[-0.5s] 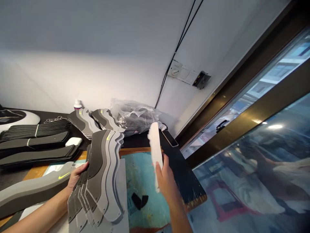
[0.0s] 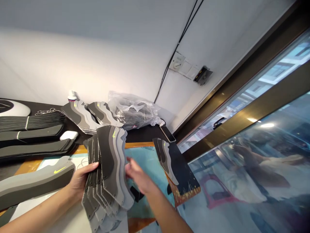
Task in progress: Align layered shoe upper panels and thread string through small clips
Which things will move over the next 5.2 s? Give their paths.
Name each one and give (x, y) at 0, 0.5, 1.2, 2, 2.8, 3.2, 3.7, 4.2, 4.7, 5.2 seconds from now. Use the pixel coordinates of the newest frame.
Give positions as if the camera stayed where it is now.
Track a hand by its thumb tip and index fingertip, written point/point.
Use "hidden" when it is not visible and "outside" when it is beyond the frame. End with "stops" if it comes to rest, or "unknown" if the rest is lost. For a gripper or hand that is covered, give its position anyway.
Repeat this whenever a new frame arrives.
stack of gray wavy shoe panels: (108, 175) (112, 142) (129, 149) (126, 153) (131, 153) (138, 155) (136, 154) (135, 152) (132, 149) (135, 148)
right hand: (125, 165)/(122, 158) (131, 160)/(131, 136) (137, 167)/(143, 143) (131, 169)/(140, 143) (136, 164)/(145, 143) (159, 152)/(162, 150) (157, 148)/(157, 149) (145, 147)/(151, 136) (135, 162)/(135, 141) (132, 160)/(136, 137)

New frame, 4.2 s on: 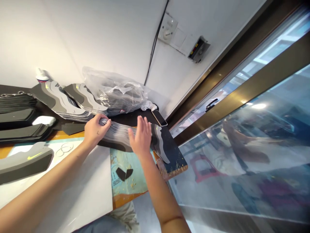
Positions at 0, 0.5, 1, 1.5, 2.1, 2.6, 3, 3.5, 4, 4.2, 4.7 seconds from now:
stack of gray wavy shoe panels: (119, 136) (118, 133) (121, 132) (125, 133) (129, 133) (124, 133) (120, 133) (126, 120) (122, 118) (128, 117) (133, 115)
left hand: (110, 121)/(107, 121) (105, 140)/(105, 116) (110, 138)/(107, 116) (110, 137)/(110, 118) (111, 128)/(108, 115) (112, 138)/(109, 120) (108, 137)/(103, 120) (123, 119)/(120, 117) unknown
right hand: (130, 130)/(137, 119) (121, 146)/(120, 125) (118, 144)/(122, 121) (114, 139)/(113, 127) (98, 141)/(112, 119) (111, 141)/(116, 120) (129, 146)/(128, 124) (142, 124)/(136, 111) (128, 125)/(127, 109) (133, 122)/(133, 108) (140, 119)/(145, 111)

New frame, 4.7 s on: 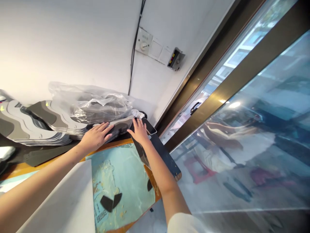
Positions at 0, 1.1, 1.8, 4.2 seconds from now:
stack of gray wavy shoe panels: (118, 128) (119, 126) (118, 127) (112, 131)
gray wavy shoe panel: (140, 152) (143, 142) (138, 118) (139, 128)
right hand: (127, 132)/(132, 122) (150, 149)/(148, 142) (138, 124)/(139, 117) (33, 137)/(29, 122)

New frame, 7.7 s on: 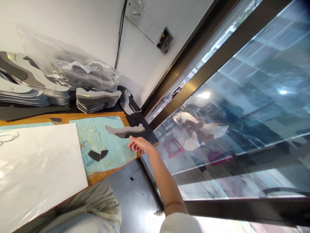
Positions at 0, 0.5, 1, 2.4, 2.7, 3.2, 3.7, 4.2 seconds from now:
single dark gray fabric strip: hidden hidden hidden (25, 116) outside outside (10, 163) (10, 162)
right hand: (131, 135)/(130, 145) (128, 135)/(131, 127) (128, 135)/(130, 128) (34, 113)/(32, 115) (2, 112)/outside (9, 170)/outside (26, 153)/(33, 152) (26, 157)/(30, 153)

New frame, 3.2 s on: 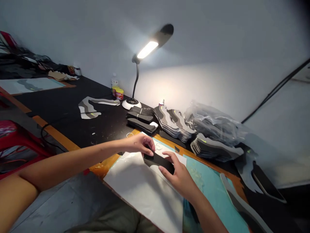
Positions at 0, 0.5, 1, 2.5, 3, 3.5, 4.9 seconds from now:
single dark gray fabric strip: (159, 161) (158, 160) (158, 160) (168, 136) (170, 137) (165, 135) hidden
left hand: (155, 156)/(153, 150) (155, 155)/(152, 153) (158, 151)/(158, 152) (139, 129)/(146, 123) (138, 124)/(141, 123) unknown
right hand: (160, 165)/(160, 153) (165, 160)/(166, 161) (164, 163)/(165, 161) (176, 144)/(174, 144) (182, 150)/(181, 144) (173, 143)/(174, 138) (161, 107)/(159, 105)

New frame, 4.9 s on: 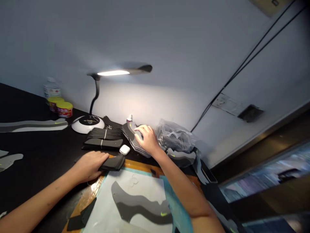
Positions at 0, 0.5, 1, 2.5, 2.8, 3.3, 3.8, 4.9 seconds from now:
stack of dark gray fabric strips: (104, 162) (140, 157) (141, 163) (144, 163) stops
left hand: (103, 165)/(104, 164) (136, 163)/(141, 157) (141, 163)/(143, 158) (153, 149)/(150, 144) (150, 146)/(149, 142) (151, 149)/(151, 144) (149, 147)/(152, 143) (151, 152)/(151, 147)
right hand: (135, 134)/(133, 131) (183, 181)/(177, 179) (183, 184)/(178, 182) (173, 184)/(169, 185) (165, 150)/(160, 150) (155, 147)/(151, 145) (153, 148)/(151, 146) (152, 147)/(152, 149)

